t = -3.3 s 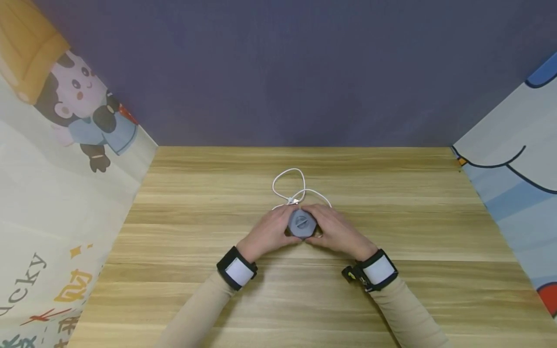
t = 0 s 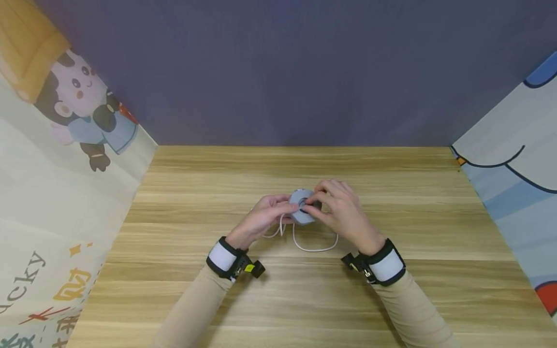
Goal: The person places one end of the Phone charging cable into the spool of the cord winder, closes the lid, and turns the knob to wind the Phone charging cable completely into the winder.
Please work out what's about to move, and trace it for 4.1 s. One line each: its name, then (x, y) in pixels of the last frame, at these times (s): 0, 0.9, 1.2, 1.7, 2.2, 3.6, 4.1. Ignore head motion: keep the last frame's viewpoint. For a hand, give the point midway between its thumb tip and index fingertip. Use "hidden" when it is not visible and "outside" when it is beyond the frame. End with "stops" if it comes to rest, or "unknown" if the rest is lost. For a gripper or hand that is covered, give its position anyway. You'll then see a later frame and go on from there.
white phone charging cable: (294, 236) (291, 230) (290, 228) (287, 226) (287, 226) (300, 232) (300, 235)

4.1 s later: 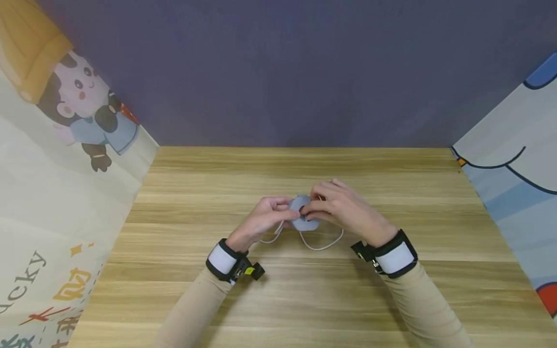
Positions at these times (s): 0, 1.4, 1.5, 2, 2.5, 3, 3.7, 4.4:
gray hexagonal cord winder: (304, 213) (304, 205) (303, 204) (304, 201) (305, 200) (304, 199) (300, 200) (302, 209)
white phone charging cable: (301, 235) (286, 228) (286, 228) (291, 226) (293, 224) (293, 221) (288, 222) (285, 229)
left hand: (303, 210) (301, 203) (301, 203) (301, 201) (302, 200) (302, 199) (298, 198) (300, 205)
right hand: (310, 218) (310, 207) (310, 206) (312, 203) (312, 201) (313, 200) (305, 200) (309, 216)

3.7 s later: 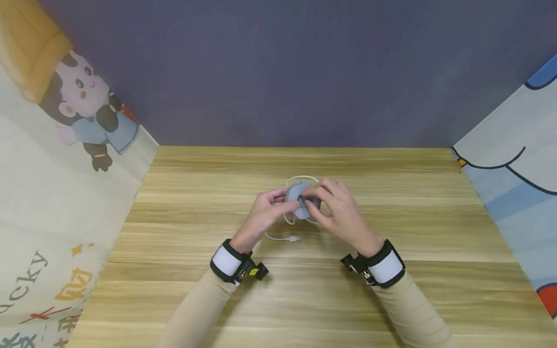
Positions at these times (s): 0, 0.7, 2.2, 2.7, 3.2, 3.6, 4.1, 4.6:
gray hexagonal cord winder: (302, 200) (304, 210) (305, 217) (304, 216) (304, 212) (304, 208) (303, 204) (303, 201)
white phone charging cable: (290, 222) (287, 229) (285, 238) (287, 242) (287, 239) (287, 236) (289, 235) (291, 232)
left hand: (300, 198) (302, 205) (302, 211) (301, 210) (301, 208) (301, 204) (299, 202) (300, 200)
right hand: (307, 200) (311, 216) (311, 221) (310, 220) (307, 215) (307, 211) (308, 206) (311, 203)

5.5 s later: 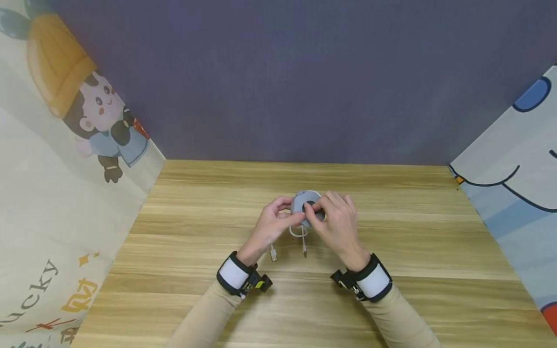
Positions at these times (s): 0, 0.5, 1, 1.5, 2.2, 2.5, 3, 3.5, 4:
gray hexagonal cord winder: (307, 208) (308, 209) (305, 210) (304, 213) (307, 222) (308, 222) (308, 219) (312, 211) (313, 209)
white phone charging cable: (297, 236) (299, 237) (295, 238) (293, 240) (291, 246) (292, 246) (296, 246) (302, 240) (303, 242)
right hand: (314, 209) (315, 211) (309, 213) (308, 220) (315, 226) (316, 226) (313, 222) (316, 212) (318, 209)

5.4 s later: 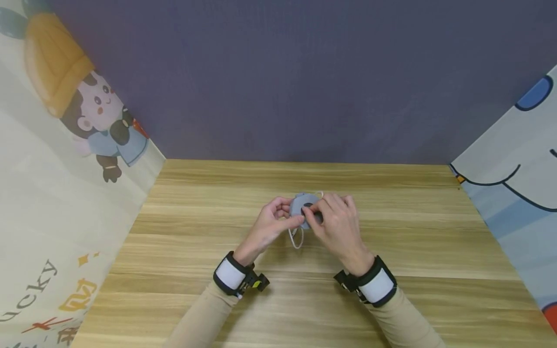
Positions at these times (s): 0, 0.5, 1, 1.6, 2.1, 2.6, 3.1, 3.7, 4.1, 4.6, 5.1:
gray hexagonal cord winder: (305, 210) (308, 208) (307, 209) (302, 211) (301, 218) (302, 221) (303, 222) (303, 217) (303, 214) stops
white phone charging cable: (295, 246) (295, 245) (293, 245) (285, 244) (280, 246) (278, 248) (281, 249) (286, 244) (290, 242) (295, 241) (298, 241)
right hand: (312, 211) (314, 210) (315, 211) (305, 215) (305, 224) (311, 226) (309, 227) (308, 218) (310, 215) stops

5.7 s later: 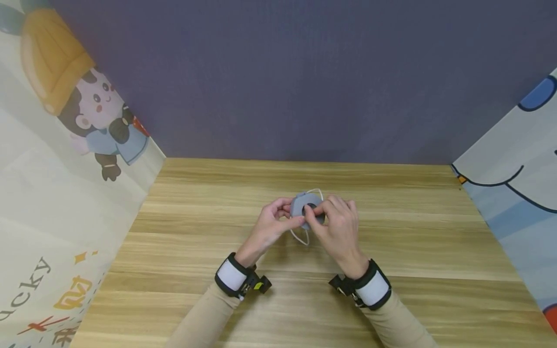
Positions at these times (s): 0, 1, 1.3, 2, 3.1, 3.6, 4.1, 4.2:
gray hexagonal cord winder: (306, 210) (302, 212) (301, 216) (301, 222) (303, 219) stops
white phone charging cable: (301, 241) (294, 245) (291, 248) (287, 249) (286, 251) (284, 249) (281, 246) (281, 246)
right hand: (314, 214) (307, 215) (305, 220) (309, 228) (309, 220) stops

